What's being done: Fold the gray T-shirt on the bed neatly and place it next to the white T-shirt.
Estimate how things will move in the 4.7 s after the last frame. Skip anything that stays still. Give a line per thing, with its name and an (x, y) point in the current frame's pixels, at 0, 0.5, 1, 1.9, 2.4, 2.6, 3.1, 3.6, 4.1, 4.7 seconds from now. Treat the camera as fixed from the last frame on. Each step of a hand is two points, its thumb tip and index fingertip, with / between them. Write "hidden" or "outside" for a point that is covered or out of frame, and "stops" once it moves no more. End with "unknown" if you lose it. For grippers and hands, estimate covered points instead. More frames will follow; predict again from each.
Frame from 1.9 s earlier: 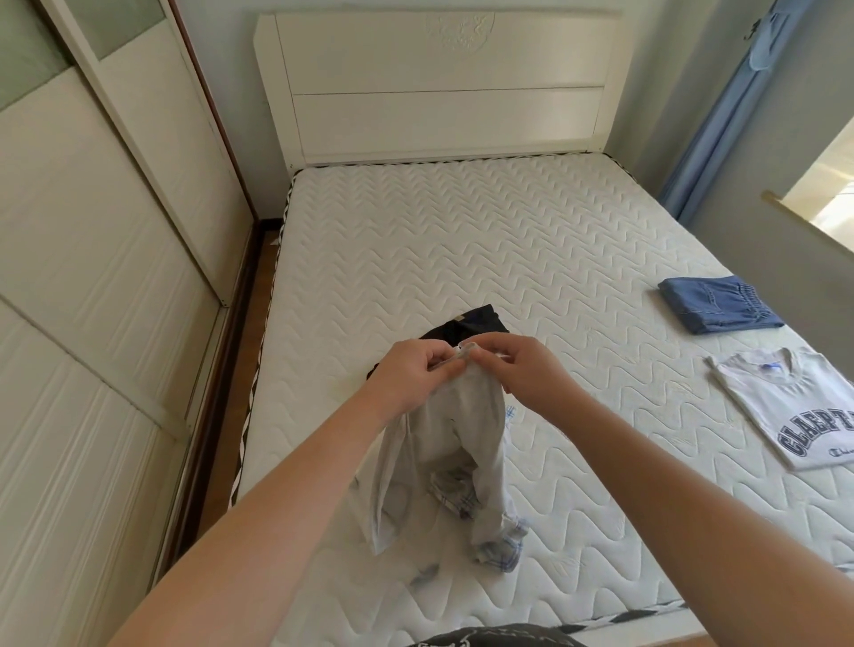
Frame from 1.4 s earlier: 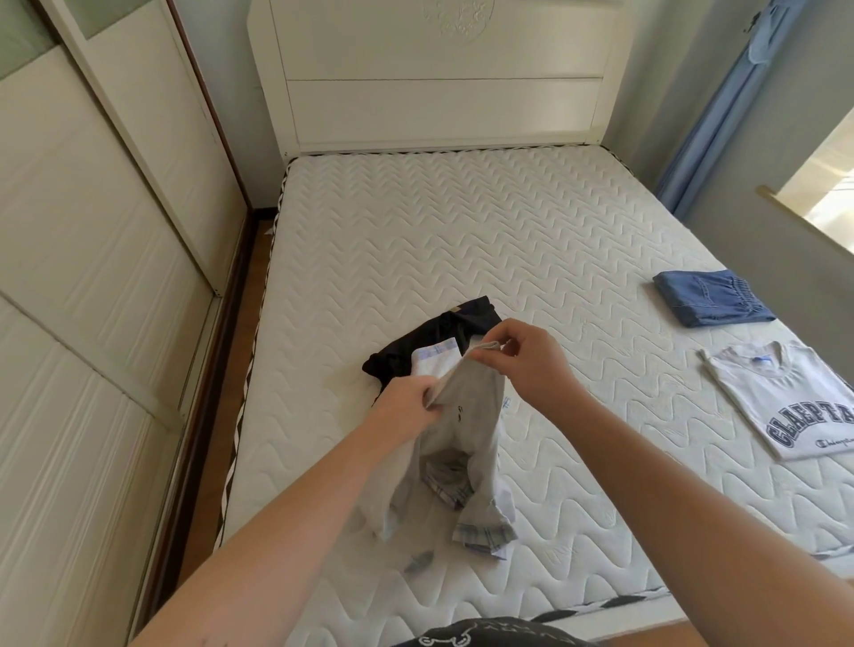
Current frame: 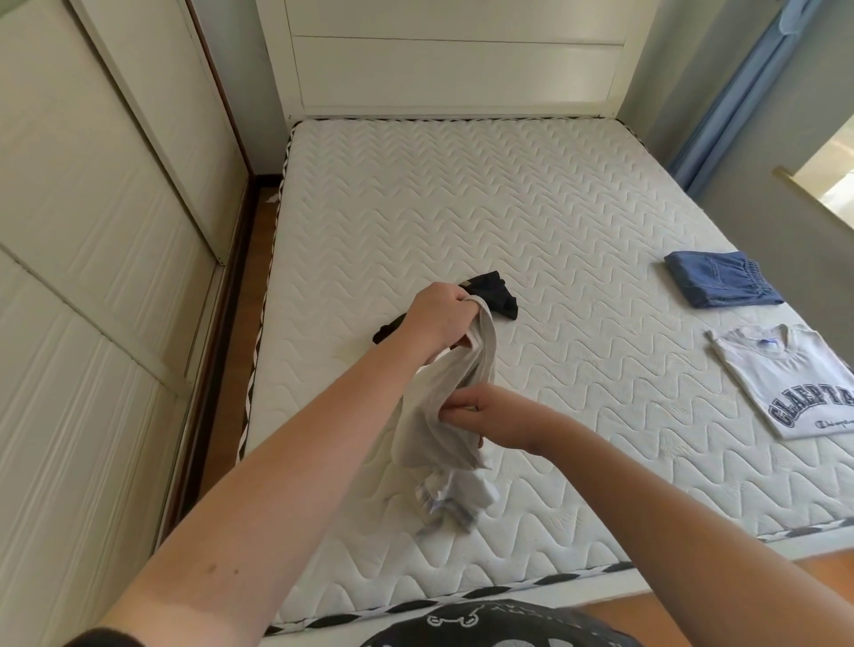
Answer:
gray T-shirt with plaid collar and cuffs: (438, 407) (460, 410) (465, 397) (490, 439) (573, 466) (594, 468) (553, 487) (525, 483) (558, 347) (647, 187)
left hand: (469, 304)/(467, 320) (480, 302)/(484, 294) (436, 403)/(441, 423) (419, 418)/(422, 421) (474, 446)/(472, 452) (479, 458)/(485, 464) (437, 497)/(422, 495) (435, 472)/(436, 485) (452, 233)/(457, 235) (514, 47)/(529, 55)
right hand: (440, 412)/(424, 416) (453, 355)/(452, 379) (488, 332)/(473, 342) (596, 442)/(602, 426) (709, 458)/(706, 469) (754, 452)/(741, 471) (724, 482)/(725, 481) (686, 503)/(683, 515) (750, 282)/(738, 283) outside

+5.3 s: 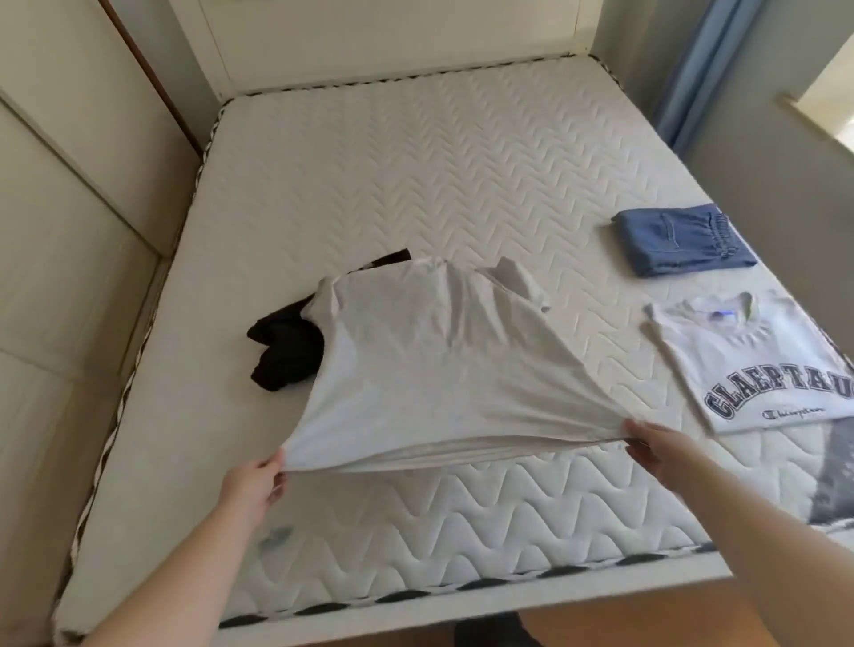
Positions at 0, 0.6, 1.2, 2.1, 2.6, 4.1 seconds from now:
gray T-shirt with plaid collar and cuffs: (438, 363) (439, 446) (443, 454) (447, 439) (453, 419) (462, 411)
left hand: (283, 457)/(283, 464) (300, 604)/(303, 617) (310, 623)/(304, 640) (452, 455)/(451, 441) (480, 352)/(474, 334) (480, 350)/(480, 338)
right hand: (628, 429)/(630, 425) (614, 566)/(620, 574) (613, 587)/(622, 593) (545, 437)/(555, 432) (545, 348)/(566, 352) (520, 322)/(536, 328)

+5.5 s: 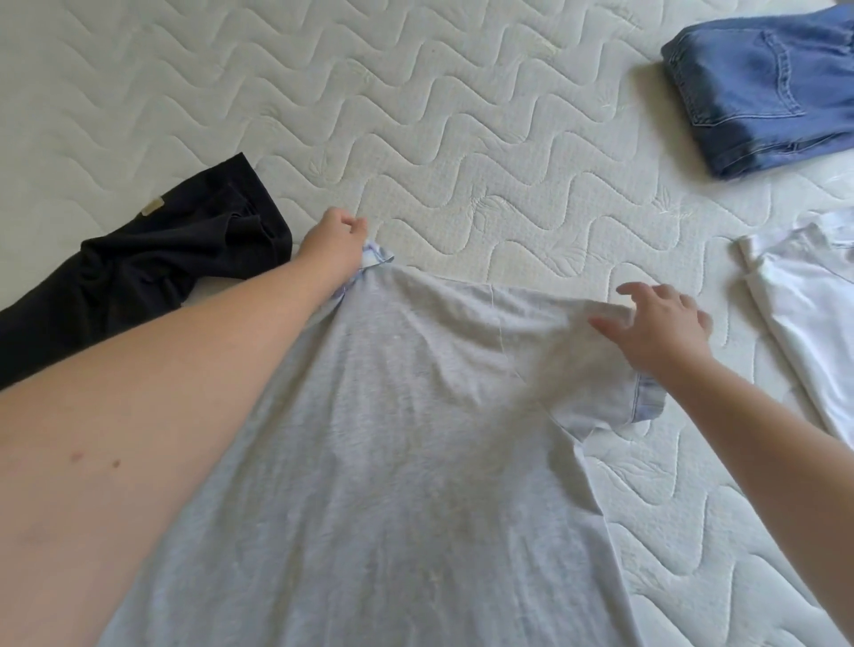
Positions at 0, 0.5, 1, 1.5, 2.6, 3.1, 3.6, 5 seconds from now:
gray T-shirt with plaid collar and cuffs: (374, 507) (372, 523) (389, 525) (388, 530) (449, 540) (456, 539) (393, 525) (296, 549)
left hand: (363, 218)/(357, 227) (404, 250)/(381, 219) (483, 280)/(482, 272) (493, 287)/(496, 283) (622, 307)/(623, 308) (634, 307)/(652, 295) (509, 282)/(513, 281) (421, 290)/(438, 262)
right hand: (589, 314)/(618, 292) (642, 328)/(653, 344) (633, 365)/(645, 369) (617, 389)/(620, 400) (614, 418)/(619, 430) (637, 401)/(614, 449) (623, 426)/(612, 447) (342, 490)/(327, 467)

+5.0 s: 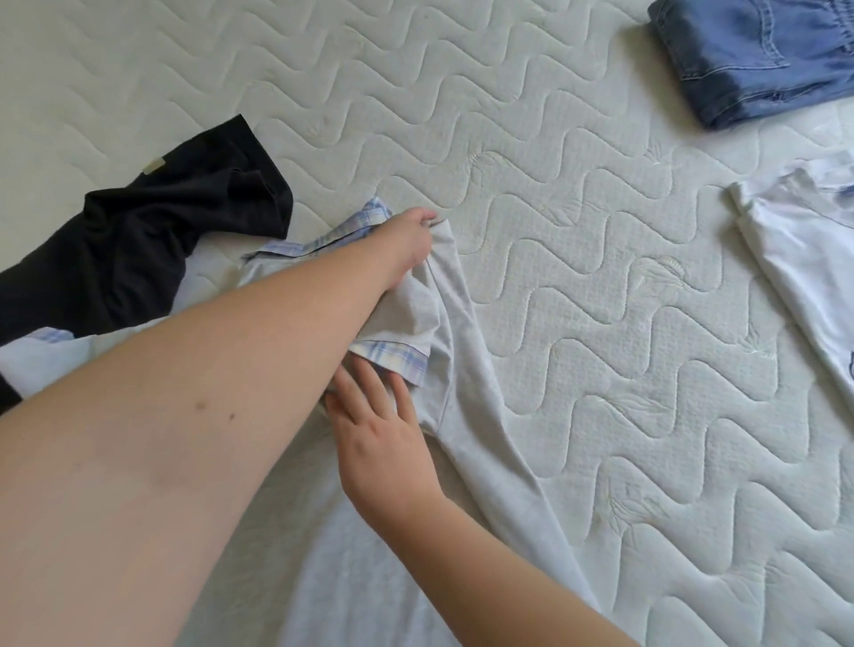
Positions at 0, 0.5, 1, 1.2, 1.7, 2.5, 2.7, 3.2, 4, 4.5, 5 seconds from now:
gray T-shirt with plaid collar and cuffs: (307, 487) (310, 483) (313, 463) (308, 462) (326, 487) (326, 526) (322, 530) (352, 567) (362, 610) (355, 619) (353, 602)
left hand: (422, 239)/(438, 214) (453, 235)/(435, 233) (446, 227)/(437, 202) (419, 287)/(381, 264) (394, 291)/(387, 292) (537, 515)/(539, 510) (548, 572)/(539, 555) (536, 636)/(534, 628) outside outside outside
right hand: (352, 421)/(335, 405) (370, 462)/(348, 405) (389, 411)/(362, 376) (374, 412)/(352, 384) (489, 518)/(485, 441) outside outside outside outside outside outside

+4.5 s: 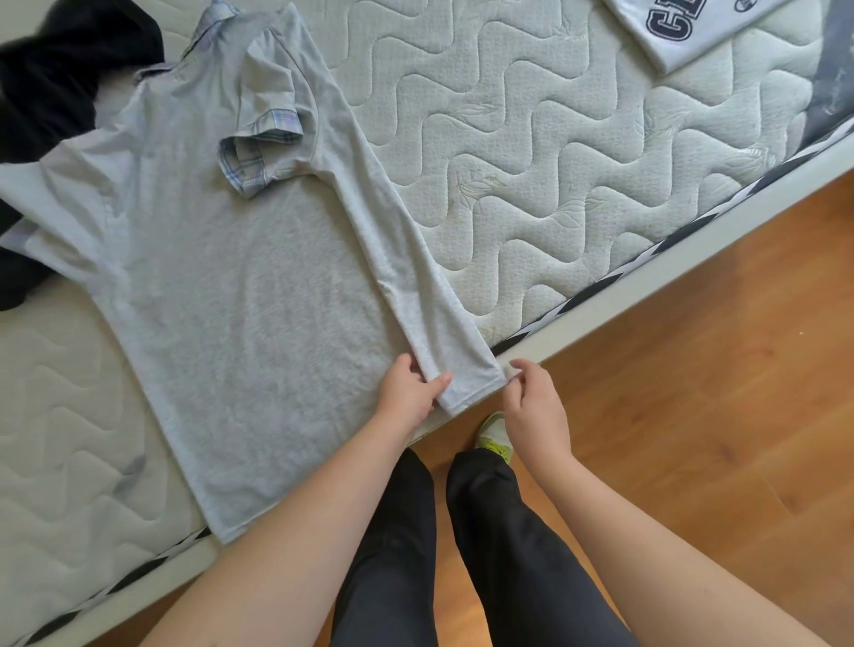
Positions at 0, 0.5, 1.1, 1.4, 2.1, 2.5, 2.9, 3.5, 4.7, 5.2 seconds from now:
gray T-shirt with plaid collar and cuffs: (267, 273) (268, 272) (254, 267) (252, 258) (249, 247) (245, 247) (241, 243) (266, 237) (238, 220) (244, 235)
left hand: (449, 370)/(433, 366) (416, 345)/(417, 353) (376, 248)/(367, 249) (370, 235)/(362, 242) (334, 160)/(316, 171) (317, 169)/(302, 174) (295, 147)/(301, 163) (276, 51)/(260, 49) (252, 82)/(231, 85) (262, 151)/(236, 123)
right hand: (513, 376)/(510, 361) (494, 363)/(508, 376) (437, 290)/(449, 280) (408, 253)/(426, 249) (365, 165)/(376, 158) (353, 133)/(364, 140) (329, 105)/(341, 104) (315, 59)/(321, 56) (273, 64)/(301, 85) (249, 53)/(270, 60)

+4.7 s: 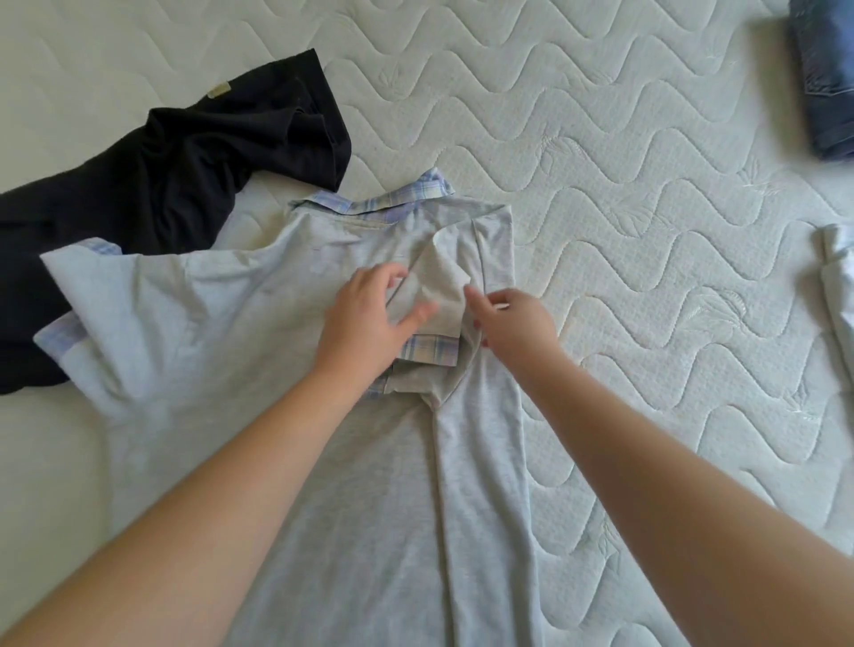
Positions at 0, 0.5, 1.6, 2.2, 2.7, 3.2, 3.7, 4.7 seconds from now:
gray T-shirt with plaid collar and cuffs: (334, 454) (330, 470) (322, 477) (327, 476) (323, 468) stops
left hand: (435, 304)/(405, 277) (400, 362)/(386, 314) (373, 371)/(376, 347) (345, 311)/(350, 322) (347, 274)/(357, 258) (296, 265)/(290, 276) (376, 326)/(362, 326) (312, 260)/(309, 267)
right hand: (466, 285)/(478, 303) (450, 278)/(466, 284) (466, 341)/(469, 316) (454, 279)/(439, 284) (464, 291)/(448, 267) (412, 309)/(426, 261) (418, 294)/(421, 255) (415, 320)/(429, 267)

